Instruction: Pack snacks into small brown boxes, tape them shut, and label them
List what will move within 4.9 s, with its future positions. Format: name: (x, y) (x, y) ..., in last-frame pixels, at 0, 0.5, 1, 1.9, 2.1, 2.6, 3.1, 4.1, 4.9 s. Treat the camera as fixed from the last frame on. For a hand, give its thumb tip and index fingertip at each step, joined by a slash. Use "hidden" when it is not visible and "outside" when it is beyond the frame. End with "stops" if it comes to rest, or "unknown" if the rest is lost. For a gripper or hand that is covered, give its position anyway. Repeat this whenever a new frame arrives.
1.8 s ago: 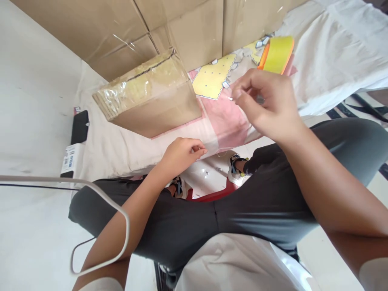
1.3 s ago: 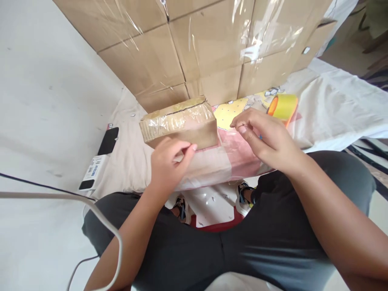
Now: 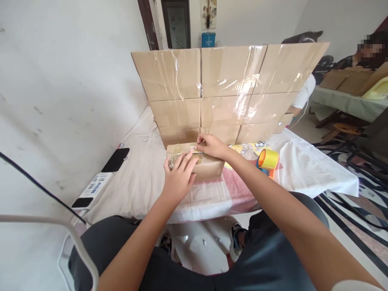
small white label sticker: hidden hidden hidden hidden hidden hidden hidden (227, 168) (218, 164)
left hand: (192, 173)/(198, 161) (199, 166)/(199, 154) (194, 155)/(196, 148) (200, 165)/(199, 157) (197, 166)/(203, 164) (196, 173)/(202, 166) (198, 171)/(201, 163) (194, 171)/(194, 164) (194, 172)/(194, 165)
right hand: (195, 148)/(199, 145) (194, 148)/(197, 143) (195, 147)/(197, 144) (196, 148)/(196, 144) (196, 149)/(196, 145) (253, 145)/(266, 139) (279, 149)/(282, 148) (229, 166)/(229, 166) (220, 169)/(216, 164)

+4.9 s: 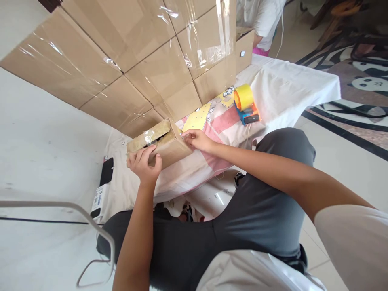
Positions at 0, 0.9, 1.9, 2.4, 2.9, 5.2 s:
small brown cardboard box: (160, 146) (159, 146) (160, 147) (160, 147) (157, 150) (256, 56)
right hand: (187, 138)/(181, 135) (192, 151)/(178, 137) (185, 140)/(182, 139) (184, 141)/(184, 138) unknown

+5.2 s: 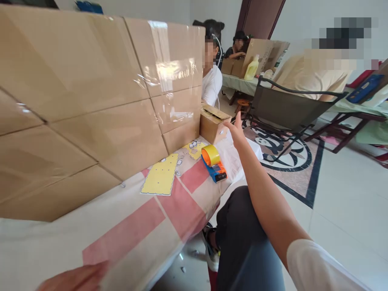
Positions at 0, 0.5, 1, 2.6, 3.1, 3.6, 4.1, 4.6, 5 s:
small brown cardboard box: hidden outside (3, 150) outside outside hidden hidden outside outside
right hand: (222, 124)/(232, 112) (107, 265)/(91, 247) (104, 271)/(85, 251) outside/(34, 233) unknown

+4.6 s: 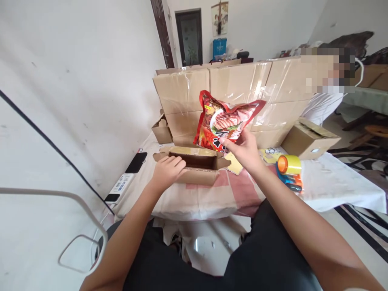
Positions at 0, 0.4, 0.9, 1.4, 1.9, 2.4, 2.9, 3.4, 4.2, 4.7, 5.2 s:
small brown cardboard box: (193, 166) (191, 174) (191, 176) (194, 173) stops
red snack packet: (224, 123) (195, 150) (187, 167) (190, 171) (190, 171) (190, 171) (190, 171) (190, 171) (190, 171) (190, 171) hidden
left hand: (186, 168)/(182, 168) (188, 181)/(189, 172) (176, 172)/(176, 162) (169, 166)/(164, 147) (172, 162)/(162, 147) (168, 164)/(167, 159) (173, 168)/(173, 166) (172, 170)/(173, 168) (174, 175)/(178, 153) (165, 168)/(171, 167) (174, 171)/(170, 159)
right hand: (219, 139)/(223, 130) (200, 160)/(201, 148) (199, 171)/(194, 156) (219, 153)/(219, 147) (217, 146)/(217, 150) (215, 150)/(217, 149) (218, 146)/(217, 153) (218, 145)/(216, 152) (208, 151)/(205, 157) (211, 158)/(213, 137) (213, 149)/(208, 160)

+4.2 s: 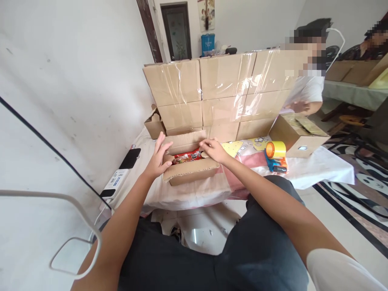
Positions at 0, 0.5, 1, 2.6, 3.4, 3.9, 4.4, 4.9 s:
orange and blue tape dispenser with yellow roll: (276, 156) (276, 156) (276, 156) (241, 174) (255, 181) (254, 156) stops
strip of clear tape: hidden hidden hidden hidden hidden (221, 171) (206, 169) (192, 143)
left hand: (171, 163)/(173, 143) (162, 157)/(167, 157) (170, 160)/(165, 149) (249, 184)/(247, 187) (258, 208)/(253, 218) (227, 178)/(226, 177) (205, 173)/(207, 169) (193, 160)/(189, 147)
right hand: (202, 140)/(200, 146) (205, 147)/(206, 128) (206, 137)/(203, 148) (255, 168)/(248, 175) (274, 159)/(262, 167) (264, 140)/(257, 145) (206, 168)/(206, 170) (192, 140)/(195, 139)

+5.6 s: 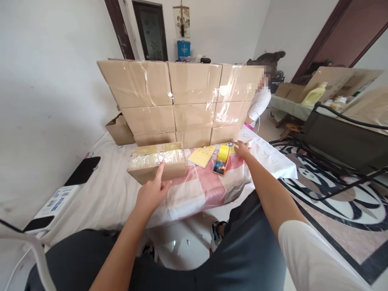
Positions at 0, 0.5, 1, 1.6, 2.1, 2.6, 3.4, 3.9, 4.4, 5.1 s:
small brown cardboard box: (158, 162) (158, 162) (160, 162) (158, 162) (154, 162) (161, 155) (271, 145) (253, 128) stops
small white label sticker: hidden hidden (214, 138) (179, 175) hidden hidden hidden (253, 136) stops
white label backing paper: hidden hidden hidden hidden (138, 164) (130, 161) (226, 167) (216, 134) (227, 136) hidden
left hand: (169, 182)/(162, 162) (172, 177)/(160, 161) (172, 179)/(162, 162) (180, 179)/(178, 180) (135, 165)/(136, 168) (135, 157)/(134, 160) (229, 166)/(227, 169) (213, 139)/(209, 143) (229, 134)/(226, 136) (233, 137)/(233, 138)
right hand: (236, 148)/(233, 143) (235, 142)/(233, 144) (220, 134)/(219, 140) (178, 173)/(178, 175) (184, 166)/(181, 165) (184, 171)/(183, 164) (263, 166)/(270, 160) (241, 165)/(238, 165) (237, 173)/(234, 172) (242, 173)/(238, 173)

